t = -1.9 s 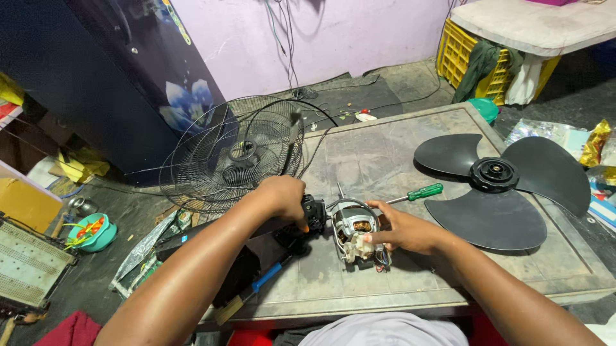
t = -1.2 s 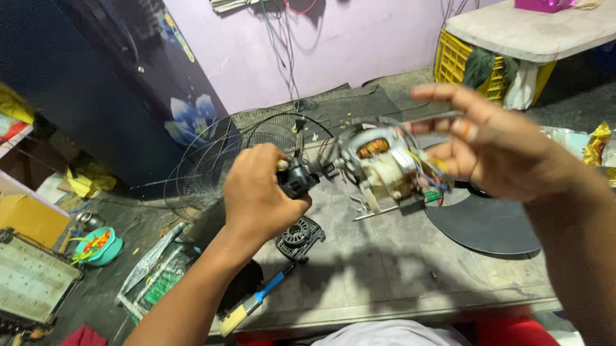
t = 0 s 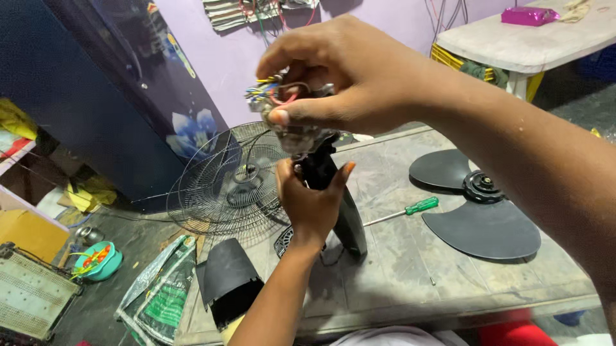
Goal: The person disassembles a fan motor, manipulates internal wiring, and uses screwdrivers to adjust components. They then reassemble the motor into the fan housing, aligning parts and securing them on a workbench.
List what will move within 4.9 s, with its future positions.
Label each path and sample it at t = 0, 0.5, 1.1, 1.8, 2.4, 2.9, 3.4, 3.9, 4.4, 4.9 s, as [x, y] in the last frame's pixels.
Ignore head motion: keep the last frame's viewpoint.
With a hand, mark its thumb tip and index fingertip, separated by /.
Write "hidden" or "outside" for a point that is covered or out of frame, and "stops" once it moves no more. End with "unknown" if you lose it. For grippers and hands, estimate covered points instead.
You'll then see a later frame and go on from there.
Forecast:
silver fan motor with wires: [298, 125] [310, 107] [318, 95] [340, 88] [324, 91] [315, 79] [304, 77] stops
long black fan stand housing: [343, 210] [338, 196] [332, 195] [353, 196] [342, 203] [334, 202] stops
green-handled screwdriver: [404, 212] [404, 212] [404, 212] [441, 203] [409, 185] [367, 194] [361, 186] [361, 187] [361, 186] [367, 190]
left hand: [352, 167]/[309, 164] [265, 129]/[237, 108] [344, 108]/[311, 34] [369, 126]/[331, 46] [353, 111]/[315, 47] [340, 86]/[299, 44] [329, 83]/[285, 46] [332, 83]/[286, 44] [329, 81]/[285, 45] [332, 83]/[291, 44]
right hand: [278, 126]/[267, 77] [319, 104]/[294, 72] [343, 51]/[320, 43] [406, 224]/[398, 217] [401, 209]/[392, 184] [365, 219]/[359, 187] [357, 208]/[354, 177] [358, 209]/[355, 179] [357, 208]/[368, 193] [379, 203]/[375, 205]

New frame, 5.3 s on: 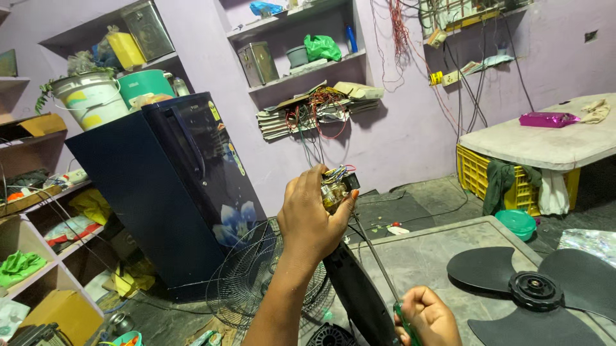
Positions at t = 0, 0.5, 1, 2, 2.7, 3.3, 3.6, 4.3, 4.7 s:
silver fan motor with wires: [336, 189] [337, 189] [333, 190] [337, 191] [335, 191] [343, 192] stops
green-handled screwdriver: [391, 286] [392, 286] [391, 295] [393, 290] [392, 292] [398, 295] [400, 296] [401, 296] [408, 287]
left hand: [356, 194]/[323, 168] [356, 193]/[325, 168] [351, 197]/[321, 170] [357, 197]/[325, 169] [354, 197]/[324, 169] [363, 199]/[332, 170] stops
right hand: [399, 305]/[405, 302] [409, 299]/[393, 309] [412, 302]/[393, 323] [408, 303]/[395, 317] [410, 304]/[395, 323] [413, 305]/[402, 316] [409, 310]/[405, 323] [406, 312]/[398, 331] [409, 310]/[416, 307]

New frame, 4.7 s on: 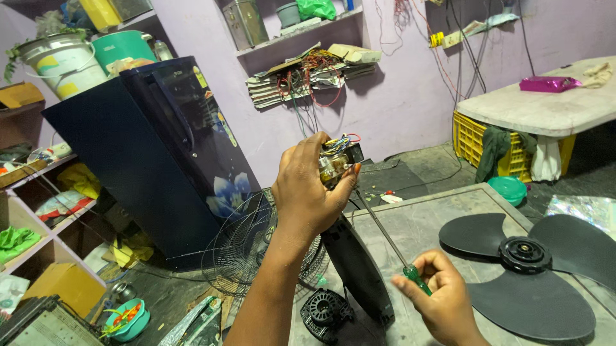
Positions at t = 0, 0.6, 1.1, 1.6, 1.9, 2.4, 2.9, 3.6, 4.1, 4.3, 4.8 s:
silver fan motor with wires: [336, 161] [349, 165] [343, 167] [338, 165] [334, 165] [340, 168] [345, 167] [376, 168] [356, 178] [353, 179] [345, 182]
long black fan stand housing: [354, 263] [357, 263] [356, 269] [354, 269] [351, 266] [356, 269] [359, 267] [370, 268] [365, 269] [363, 268] [356, 266]
green-handled screwdriver: [400, 258] [397, 267] [403, 265] [394, 257] [389, 256] [391, 255] [395, 263] [415, 292] [410, 297] [404, 295] [403, 293]
left hand: [356, 171]/[326, 138] [371, 174]/[340, 141] [363, 174]/[331, 142] [354, 176]/[325, 142] [348, 179]/[322, 144] [352, 180]/[329, 146] [358, 179]/[336, 147] [382, 181]/[368, 127] [353, 212]/[344, 137] [345, 215]/[338, 141] [347, 216]/[321, 154]
right hand: [401, 279]/[408, 276] [413, 273]/[399, 298] [407, 280]/[406, 282] [402, 274]/[401, 261] [400, 271]/[381, 267] [401, 269]/[382, 269] [409, 269]/[394, 285] [422, 300]/[433, 296] [410, 311]/[417, 296] [410, 318]/[416, 303] [408, 317]/[414, 302]

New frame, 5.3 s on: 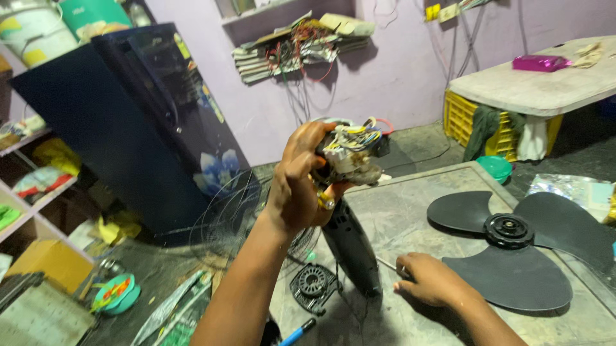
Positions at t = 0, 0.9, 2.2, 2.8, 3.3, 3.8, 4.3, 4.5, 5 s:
silver fan motor with wires: [349, 154] [352, 172] [325, 249] [330, 262] [338, 268] [341, 278] [343, 280] [343, 277] [345, 275]
long black fan stand housing: [351, 245] [366, 268] [431, 252] [452, 258] [472, 266] [469, 264] [467, 266] [461, 259] [460, 252]
green-handled screwdriver: [393, 268] hidden [412, 278] stops
left hand: [357, 178]/[319, 161] [350, 209]/[330, 131] [316, 240]/[327, 242] [329, 253]/[333, 251] [336, 279]/[326, 248] [343, 286]/[340, 262] [344, 280]/[340, 262] [344, 276]/[345, 264] [347, 274]/[345, 260]
right hand: [397, 287]/[403, 272] [331, 247]/[328, 222] [398, 270]/[385, 262] [400, 288]/[382, 265] [408, 301]/[398, 274] [400, 299]/[397, 274] [352, 304]/[360, 307] [352, 300]/[356, 308] [357, 293]/[358, 293]

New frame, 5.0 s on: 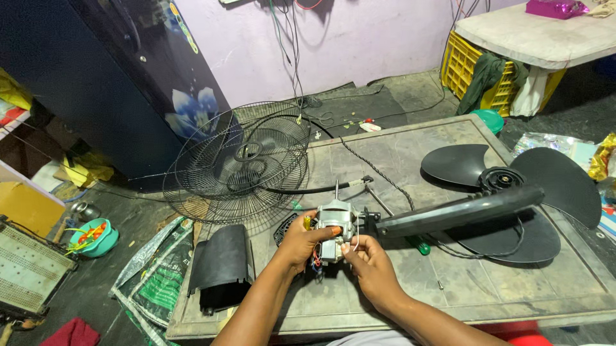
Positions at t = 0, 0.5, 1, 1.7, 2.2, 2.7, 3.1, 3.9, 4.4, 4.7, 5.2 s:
long black fan stand housing: [460, 212] [454, 211] [452, 209] [450, 213] [458, 200] [451, 205] [448, 208] [447, 211] [446, 210] [443, 204] [440, 210]
green-handled screwdriver: [416, 242] [416, 242] [416, 242] [416, 242] [416, 242] [416, 242] [416, 242] [416, 242] [416, 242] [414, 255] [411, 277]
left hand: [337, 231]/[335, 216] [336, 228]/[334, 216] [333, 225]/[333, 216] [331, 224]/[331, 213] [329, 220]/[330, 212] [332, 222]/[331, 213] [331, 222]/[331, 212] [329, 225]/[329, 212] [328, 222]/[328, 209] [326, 221]/[323, 209] [323, 232]/[312, 209]
right hand: [345, 249]/[346, 248] [345, 247]/[347, 241] [342, 252]/[345, 244] [339, 246]/[348, 255] [339, 240]/[352, 251] [341, 248]/[348, 245] [342, 240]/[351, 251] [340, 244]/[349, 254] [390, 263]/[402, 237] [408, 249]/[411, 240] [432, 290]/[434, 281]

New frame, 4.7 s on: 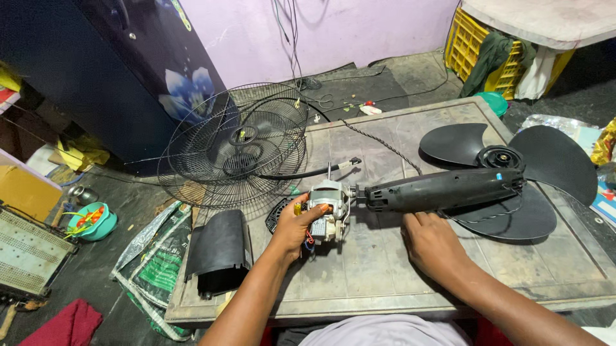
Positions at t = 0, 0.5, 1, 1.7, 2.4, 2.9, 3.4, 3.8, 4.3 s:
green-handled screwdriver: [408, 240] [409, 264] [412, 247] [405, 250] stops
left hand: [323, 207]/[320, 195] [320, 219]/[308, 195] [322, 222]/[307, 195] stops
right hand: [405, 235]/[409, 227] [429, 276]/[431, 267] [425, 256]/[426, 248] [416, 262]/[413, 241] [420, 261]/[416, 242] stops

